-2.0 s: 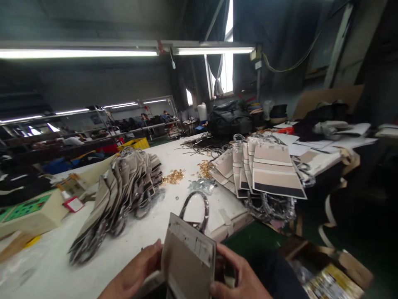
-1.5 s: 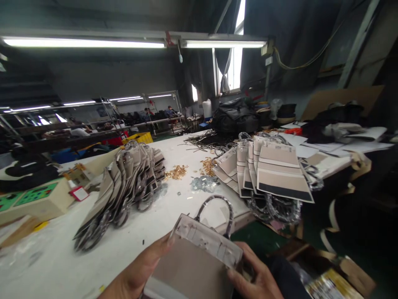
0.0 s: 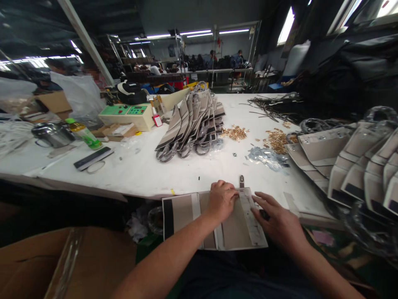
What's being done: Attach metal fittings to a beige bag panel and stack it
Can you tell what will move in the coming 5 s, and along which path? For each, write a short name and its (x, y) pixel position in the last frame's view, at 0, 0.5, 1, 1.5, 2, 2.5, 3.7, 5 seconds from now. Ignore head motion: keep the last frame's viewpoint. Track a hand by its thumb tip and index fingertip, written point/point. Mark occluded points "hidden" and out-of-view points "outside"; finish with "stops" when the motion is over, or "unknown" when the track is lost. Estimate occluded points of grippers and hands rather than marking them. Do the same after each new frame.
beige bag panel with handles: (213, 223) (214, 219) (216, 215) (214, 218) stops
slim metal hand tool: (265, 215) (257, 199) (254, 203) (254, 201) (251, 166) hidden (252, 169) (259, 201)
small silver metal plate: hidden hidden hidden hidden (247, 165) hidden (245, 193) (246, 193)
left hand: (237, 195)/(239, 196) (244, 206)/(242, 189) (242, 205)/(243, 189) (243, 207)/(243, 191) (244, 210)/(241, 192) (243, 207)/(241, 191) (243, 196)/(241, 195) (245, 196)/(243, 194)
right hand: (258, 211)/(253, 201) (249, 198)/(246, 191) (250, 199)/(244, 190) (251, 198)/(244, 192) (247, 165)/(245, 165) unknown

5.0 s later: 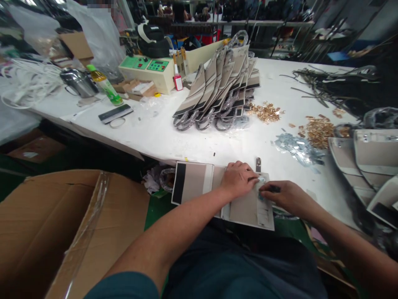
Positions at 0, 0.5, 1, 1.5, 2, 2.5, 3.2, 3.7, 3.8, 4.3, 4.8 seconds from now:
slim metal hand tool: (274, 189) (272, 191) (272, 192) (281, 189) (284, 175) (271, 170) (262, 170) (271, 169) (272, 169) (274, 172) (276, 174)
left hand: (259, 181)/(257, 178) (259, 181)/(257, 178) (259, 181)/(257, 178) (259, 181)/(257, 178) (259, 181)/(257, 178) (256, 179)/(257, 178) (255, 176)/(247, 176) (255, 176)/(246, 175) (256, 177)/(246, 174) (256, 176)/(246, 175) (256, 175)/(248, 168)
right hand: (262, 195)/(260, 197) (262, 195)/(261, 197) (263, 194)/(264, 198) (266, 189)/(271, 194) (309, 151)/(306, 165) (264, 156)/(269, 174) (257, 155)/(260, 175) unknown

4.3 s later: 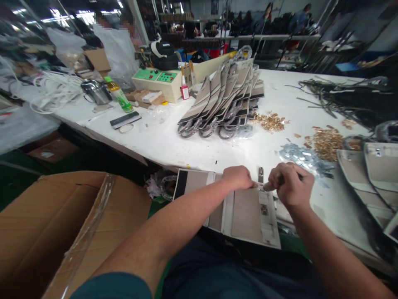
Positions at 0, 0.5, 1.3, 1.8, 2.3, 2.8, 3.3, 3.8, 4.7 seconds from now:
slim metal hand tool: (275, 184) (278, 186) (288, 200) (295, 207) (283, 201) (278, 202) (280, 204) (293, 204) (280, 205)
left hand: (258, 186)/(248, 184) (258, 185)/(250, 177) (252, 240)/(267, 217) stops
right hand: (279, 163)/(283, 181) (276, 170)/(278, 187) (295, 178)/(294, 196) (308, 186)/(303, 204) (273, 201)/(271, 202) (270, 204)/(269, 207) (272, 206)/(269, 207) (319, 181)/(316, 193) (284, 181)/(280, 199)

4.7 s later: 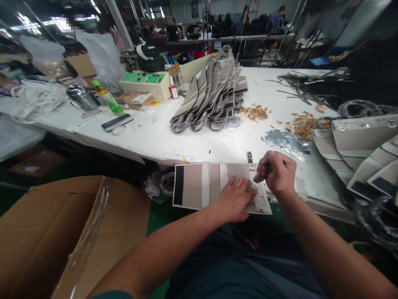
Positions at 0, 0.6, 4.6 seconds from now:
beige bag panel with handles: (221, 188) (219, 191) (281, 203)
slim metal hand tool: (262, 174) (258, 176) (276, 169)
left hand: (248, 213)/(256, 191) (249, 214)/(256, 191) (244, 178)/(241, 185)
right hand: (264, 154)/(262, 169) (259, 159)/(259, 174) (281, 146)/(281, 158)

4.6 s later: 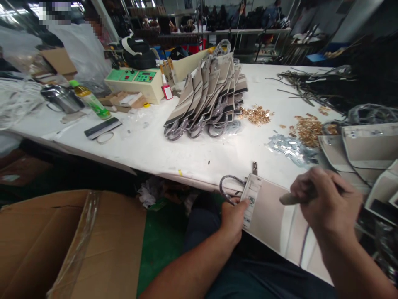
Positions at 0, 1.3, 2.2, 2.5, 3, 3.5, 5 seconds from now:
beige bag panel with handles: (298, 233) (297, 236) (307, 235) (304, 233) (301, 232) (299, 226) (296, 228)
slim metal hand tool: (296, 198) (249, 189) (268, 196) (268, 192) (259, 197) (260, 196) (311, 169)
left hand: (252, 199)/(247, 204) (252, 201)/(248, 206) (253, 201)/(248, 203) (235, 197)/(224, 177) (250, 195)/(254, 179) (247, 191)/(252, 177) (249, 198)/(253, 179)
right hand: (302, 170)/(300, 183) (236, 180)/(246, 194) (262, 193)/(258, 183) (263, 190)/(258, 181) (262, 193)/(256, 189) (259, 194)/(255, 183) (304, 166)/(306, 169)

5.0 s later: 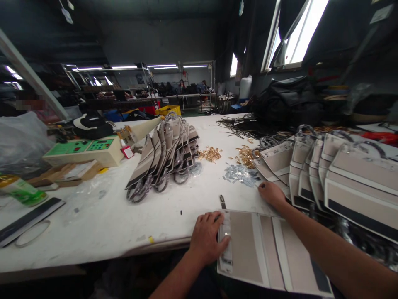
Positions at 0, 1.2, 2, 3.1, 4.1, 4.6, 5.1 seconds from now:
beige bag panel with handles: (271, 251) (273, 258) (272, 256) (272, 253) (275, 259) (273, 255) (271, 252)
slim metal hand tool: (263, 188) (233, 211) (236, 212) (243, 209) (221, 205) (219, 206) (222, 209)
small silver metal plate: (258, 187) (227, 219) stops
left hand: (228, 238)/(226, 216) (234, 242)/(227, 215) (226, 217)/(222, 219) stops
right hand: (258, 187)/(261, 189) (232, 217)/(227, 218) (232, 217)/(232, 218) (251, 188)/(252, 198) (211, 190)/(219, 202) (209, 197)/(219, 209) (214, 196)/(223, 210)

